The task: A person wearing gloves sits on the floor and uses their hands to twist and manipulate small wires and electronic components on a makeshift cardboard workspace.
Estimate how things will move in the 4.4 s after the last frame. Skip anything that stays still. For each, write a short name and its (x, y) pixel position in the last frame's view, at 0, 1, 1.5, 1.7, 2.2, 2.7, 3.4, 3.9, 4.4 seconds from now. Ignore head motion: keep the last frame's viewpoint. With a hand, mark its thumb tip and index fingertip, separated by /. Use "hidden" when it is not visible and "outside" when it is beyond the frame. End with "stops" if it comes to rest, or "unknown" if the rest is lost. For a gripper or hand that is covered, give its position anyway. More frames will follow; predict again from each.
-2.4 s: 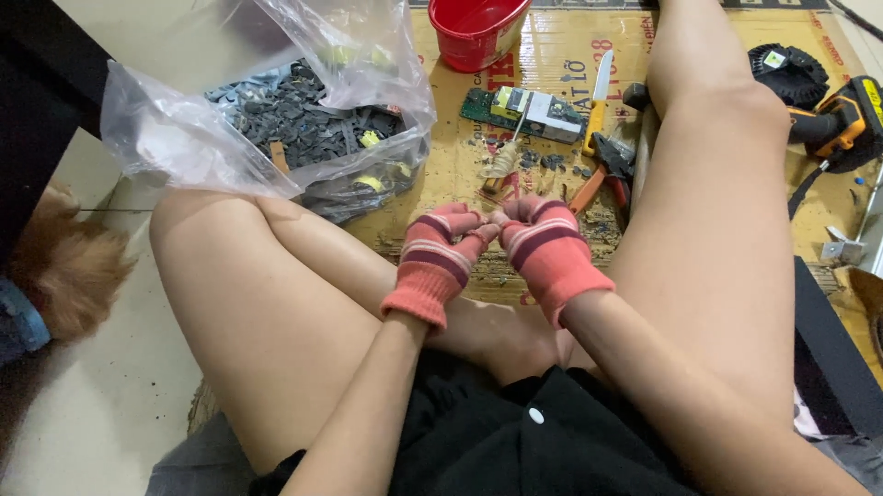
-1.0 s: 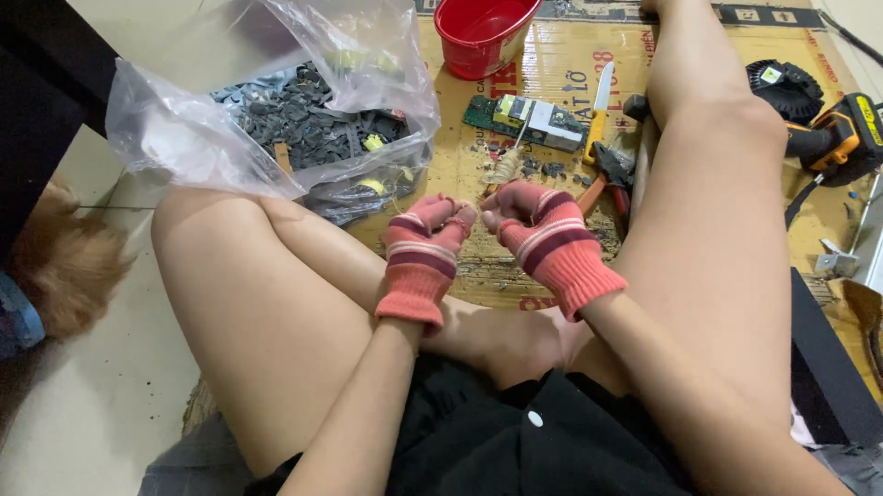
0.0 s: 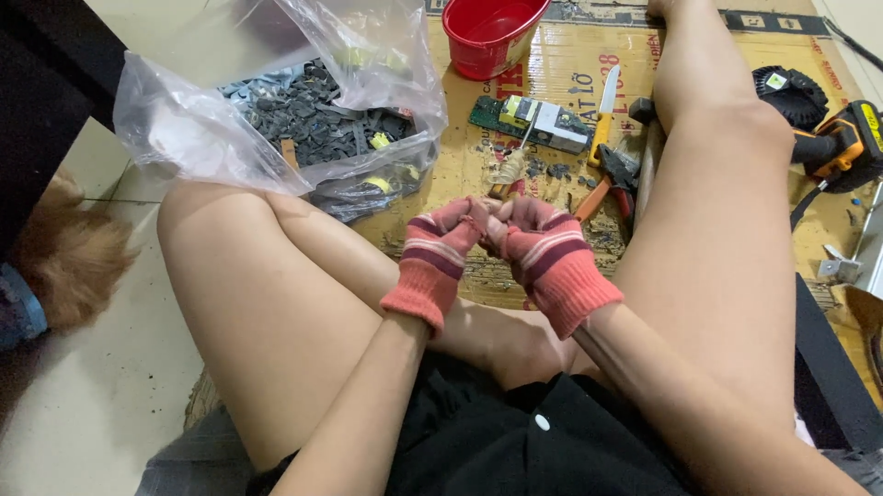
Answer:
small copper wire coil: (481, 208) (491, 215) (491, 234) (480, 220) (445, 211) (464, 208) (481, 209) (477, 213) (479, 220)
left hand: (497, 213)/(500, 207) (497, 227)/(490, 217) (494, 242)/(492, 234) (488, 230)/(483, 229) (469, 219)/(454, 212) (477, 216)/(463, 202) (500, 220)/(484, 203) (495, 225)/(485, 214) (486, 234)/(477, 220)
right hand: (483, 216)/(486, 216) (503, 209)/(495, 204) (503, 201)/(496, 221) (541, 169)/(529, 197) (554, 166)/(554, 164) (490, 211)/(490, 211) (487, 211)/(488, 214) (480, 208)/(485, 205) (483, 208)/(489, 215)

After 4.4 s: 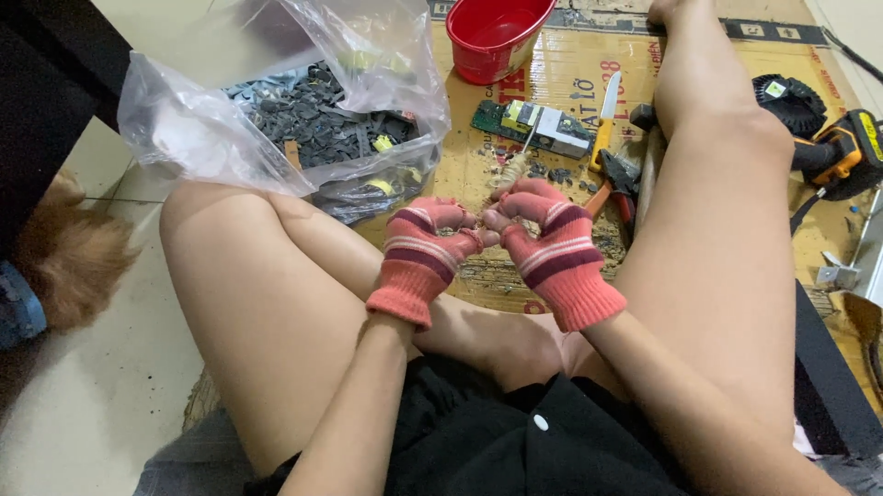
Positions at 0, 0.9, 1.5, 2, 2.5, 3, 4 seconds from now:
small copper wire coil: (480, 225) (492, 254) (491, 235) (484, 232) (430, 216) (462, 216) (485, 211)
left hand: (487, 238)/(478, 224) (496, 265)/(493, 261) (487, 245)/(488, 239) (489, 243)/(481, 241) (441, 226)/(433, 225) (471, 222)/(458, 215) (495, 222)/(482, 210)
right hand: (485, 213)/(491, 220) (508, 253)/(510, 252) (502, 230)/(501, 233) (497, 208)/(491, 204) (646, 143)/(615, 147) (489, 219)/(481, 212) (493, 222)/(494, 232)

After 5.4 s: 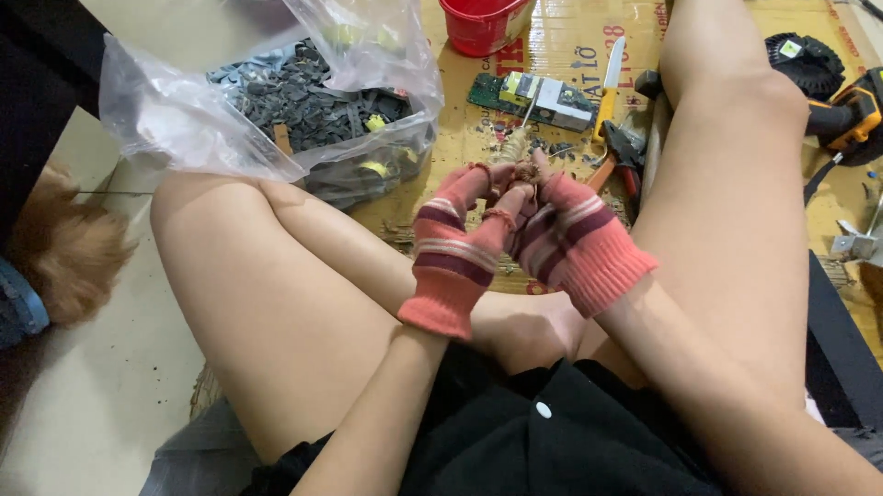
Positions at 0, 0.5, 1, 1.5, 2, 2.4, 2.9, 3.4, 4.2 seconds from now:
small copper wire coil: (526, 174) (506, 173) (494, 173) (495, 176) (495, 174) (491, 171) (498, 176) (496, 198) (493, 203)
left hand: (526, 185)/(513, 158) (495, 177)/(488, 165) (492, 181)/(491, 176) (490, 185)/(485, 186) (489, 177)/(486, 179) (491, 178)/(488, 182) (445, 173)/(458, 178) (484, 197)/(483, 193) (482, 199)/(489, 201)
right hand: (524, 166)/(518, 172) (511, 156)/(507, 166) (485, 176)/(493, 164) (486, 183)/(502, 168) (479, 197)/(496, 172) (477, 190)/(489, 170) (500, 182)/(507, 185) (499, 204)/(500, 204) (490, 210)/(495, 211)

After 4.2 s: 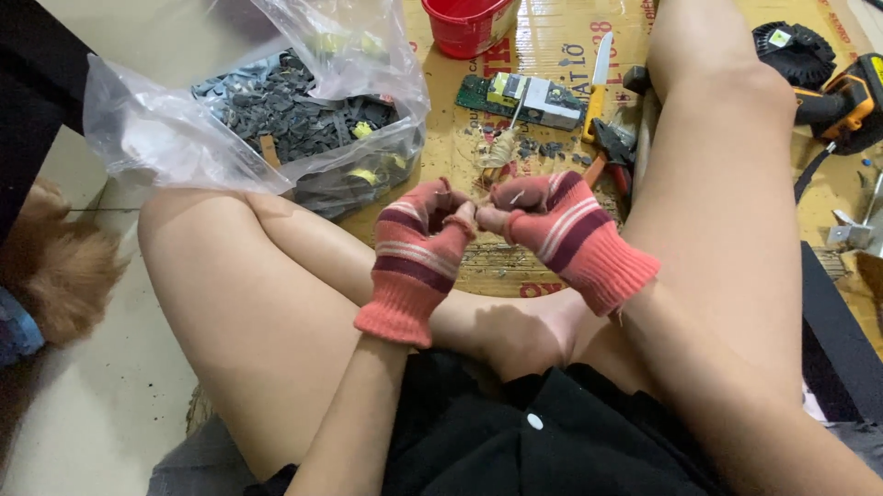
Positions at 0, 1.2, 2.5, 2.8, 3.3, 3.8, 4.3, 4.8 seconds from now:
small copper wire coil: (480, 207) (519, 175) (499, 189) (496, 198) (495, 183) (496, 191) (479, 197) (477, 211)
left hand: (469, 204)/(476, 205) (419, 173)/(408, 188) (500, 189)/(494, 180) (488, 194)/(491, 188) (482, 190)/(486, 186) (494, 180)/(498, 196) (465, 188)/(469, 186) (475, 185)/(490, 196)
right hand: (477, 214)/(483, 214) (507, 184)/(522, 198) (494, 202)/(494, 196) (493, 207)/(495, 204) (485, 189)/(492, 177) (494, 219)/(485, 211) (483, 197)/(479, 195) (476, 232)/(473, 231)

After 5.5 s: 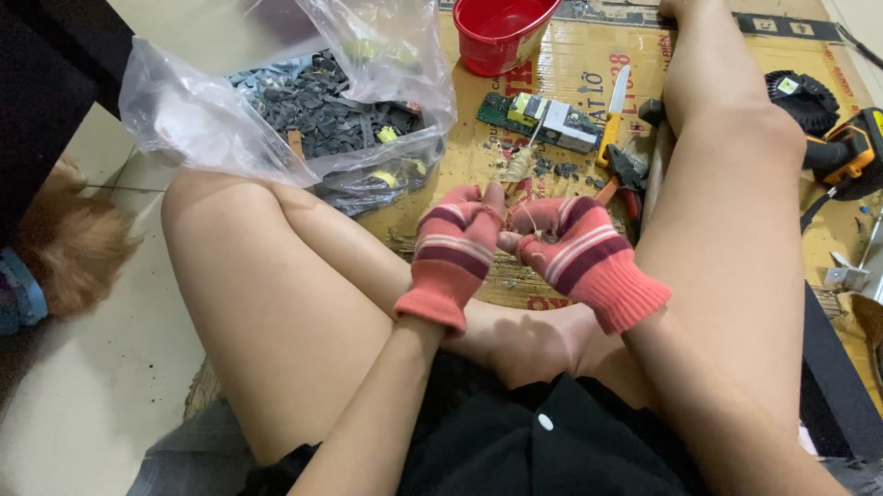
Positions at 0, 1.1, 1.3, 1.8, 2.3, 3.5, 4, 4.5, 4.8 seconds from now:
small copper wire coil: (504, 225) (516, 201) (522, 199) (506, 207) (513, 212) (540, 187) (514, 199) (515, 212) (515, 217)
left hand: (488, 183)/(489, 201) (521, 229)/(522, 214) (521, 224)/(533, 226) (518, 203)/(520, 205) (500, 205)/(509, 195) (437, 179)/(439, 207) (513, 213)/(521, 213) (510, 200)/(507, 186) (507, 205)/(507, 203)
right hand: (512, 240)/(502, 245) (510, 210)/(509, 191) (517, 200)/(517, 187) (497, 211)/(506, 204) (503, 221)/(509, 218) (530, 192)/(531, 184) (512, 204)/(512, 193) (508, 222)/(514, 218) (510, 223)/(509, 227)

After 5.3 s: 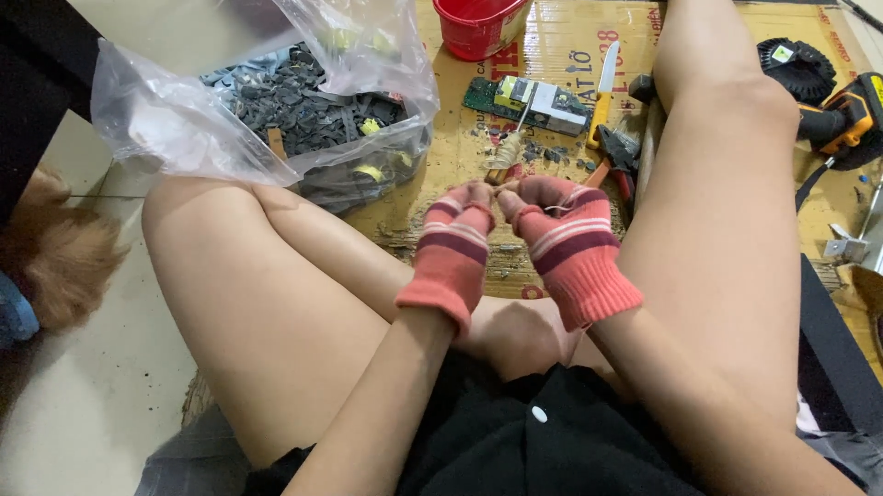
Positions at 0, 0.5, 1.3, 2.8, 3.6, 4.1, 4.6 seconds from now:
small copper wire coil: (498, 190) (547, 183) (524, 178) (519, 187) (497, 199) (494, 189) (473, 212)
left hand: (492, 183)/(484, 183) (421, 192)/(422, 195) (512, 204)/(522, 207) (504, 187)/(503, 176) (486, 193)/(487, 198) (475, 179)/(492, 186) (460, 204)/(464, 185)
right hand: (493, 193)/(500, 192) (538, 171)/(541, 177) (519, 180)/(530, 182) (512, 188)/(511, 190) (496, 212)/(498, 218) (498, 194)/(492, 201) (476, 218)/(485, 214)

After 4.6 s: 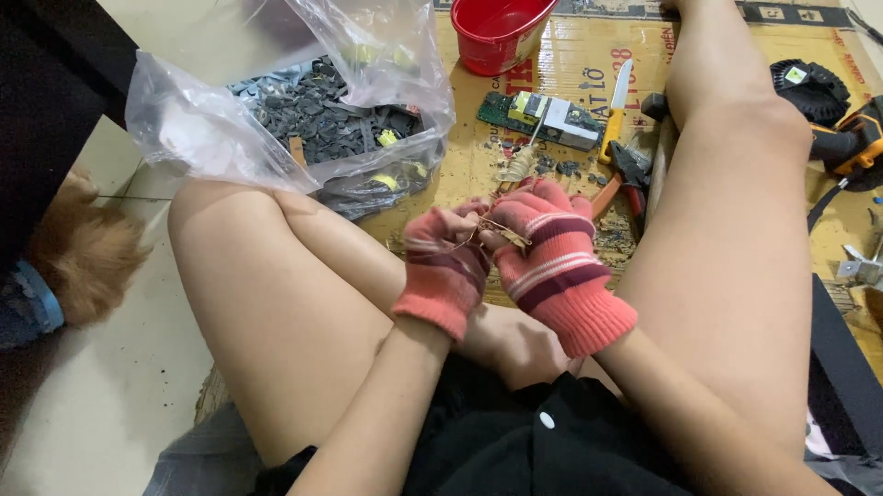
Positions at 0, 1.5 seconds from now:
small copper wire coil: (486, 226) (538, 188)
left hand: (473, 218)/(477, 199) (528, 205)/(538, 208)
right hand: (489, 232)/(497, 229) (540, 189)/(530, 177)

